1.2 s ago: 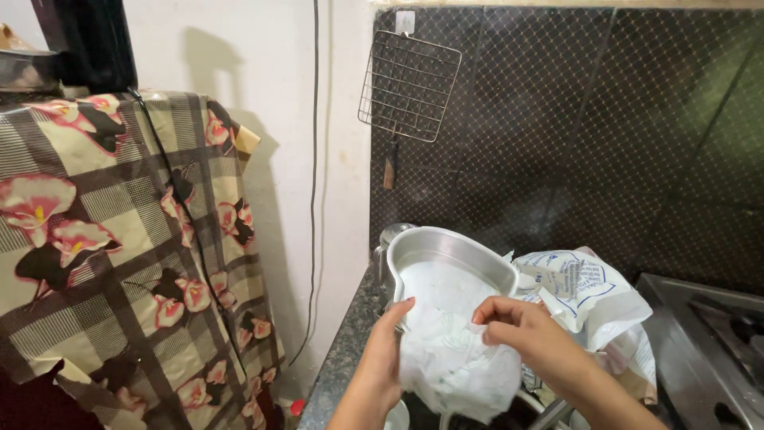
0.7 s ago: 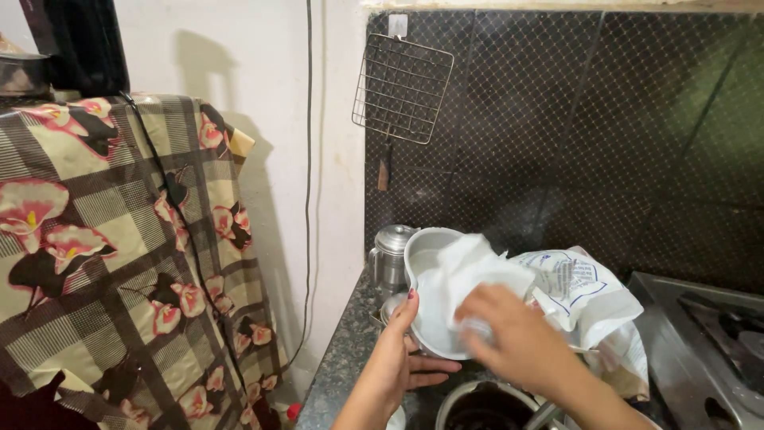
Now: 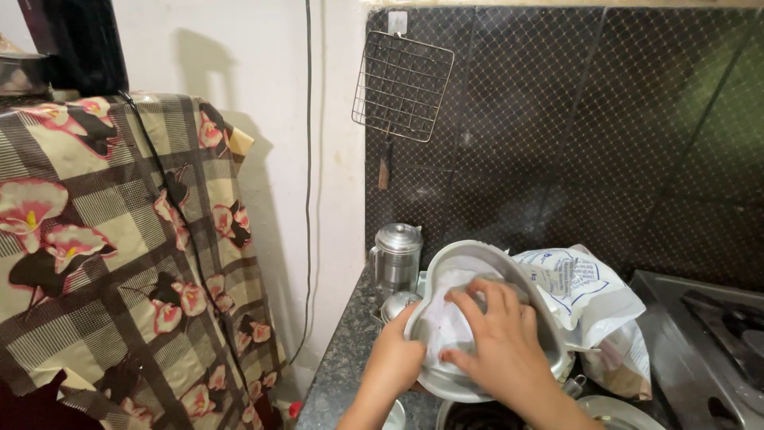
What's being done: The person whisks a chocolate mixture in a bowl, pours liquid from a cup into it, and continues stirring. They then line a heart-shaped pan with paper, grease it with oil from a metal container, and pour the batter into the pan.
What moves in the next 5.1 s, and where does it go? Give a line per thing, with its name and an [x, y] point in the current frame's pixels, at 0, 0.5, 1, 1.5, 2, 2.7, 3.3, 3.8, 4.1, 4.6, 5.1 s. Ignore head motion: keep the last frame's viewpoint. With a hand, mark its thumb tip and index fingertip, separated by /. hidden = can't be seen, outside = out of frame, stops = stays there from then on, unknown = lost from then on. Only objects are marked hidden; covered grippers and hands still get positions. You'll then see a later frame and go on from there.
heart-shaped metal pan: [483, 320] [476, 318] [472, 311] [489, 339] [483, 328] [471, 318] [469, 311] [468, 312] [468, 312] [467, 313] [484, 331]
white lining paper with green print: [460, 320] [464, 318] [463, 314] [473, 351] [465, 333] [460, 339] [465, 309] [450, 316] [449, 316] [452, 315] [466, 344]
left hand: [415, 346]/[422, 303] [407, 342]/[416, 297] [407, 331]/[426, 289] [423, 341]/[441, 301] [413, 341]/[430, 299] [436, 299]/[430, 303] [419, 306]/[414, 307] [407, 334]/[416, 300] [407, 333]/[416, 301] [406, 323]/[417, 301] [420, 334]/[430, 304]
right hand: [445, 358]/[447, 291] [454, 373]/[444, 322] [471, 368]/[466, 358] [473, 312]/[462, 297] [484, 316]/[487, 282] [481, 319]/[487, 305] [449, 352]/[448, 331] [459, 355]/[458, 297] [459, 362]/[461, 286] [468, 371]/[472, 347] [473, 332]/[458, 306]

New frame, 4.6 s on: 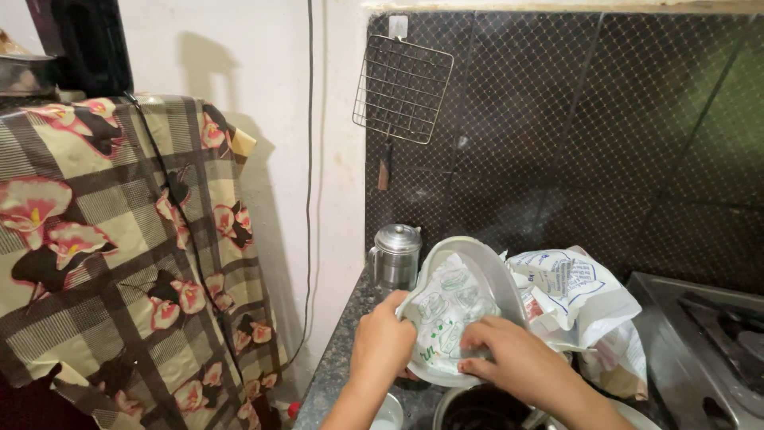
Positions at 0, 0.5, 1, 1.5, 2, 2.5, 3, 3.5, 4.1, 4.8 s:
heart-shaped metal pan: [463, 312] [480, 329] [466, 317] [465, 314] [467, 310] [477, 349] [433, 311] [329, 283] [326, 334] [394, 352]
white lining paper with green print: [449, 313] [462, 343] [451, 315] [450, 310] [455, 305] [454, 357] [422, 317] [324, 294] [319, 348] [393, 362]
short round steel lidded container: [390, 307] [390, 307] [390, 307] [390, 307] [390, 307] [390, 307] [390, 307] [390, 307] [381, 320] [411, 287]
left hand: [402, 321]/[414, 299] [416, 332]/[427, 302] [397, 324]/[417, 295] [399, 317]/[419, 286] [403, 309]/[419, 278] [408, 331]/[433, 307] [374, 320]/[392, 300] [282, 303]/[279, 283] [283, 331]/[285, 320] [364, 355]/[356, 358]
right hand: [464, 368]/[468, 345] [470, 331]/[455, 305] [476, 362]/[470, 354] [474, 354]/[467, 343] [470, 377]/[440, 360] [462, 340]/[470, 304] [440, 350]/[451, 326] [417, 335]/[414, 313] [381, 332]/[377, 282] [425, 339]/[427, 311]

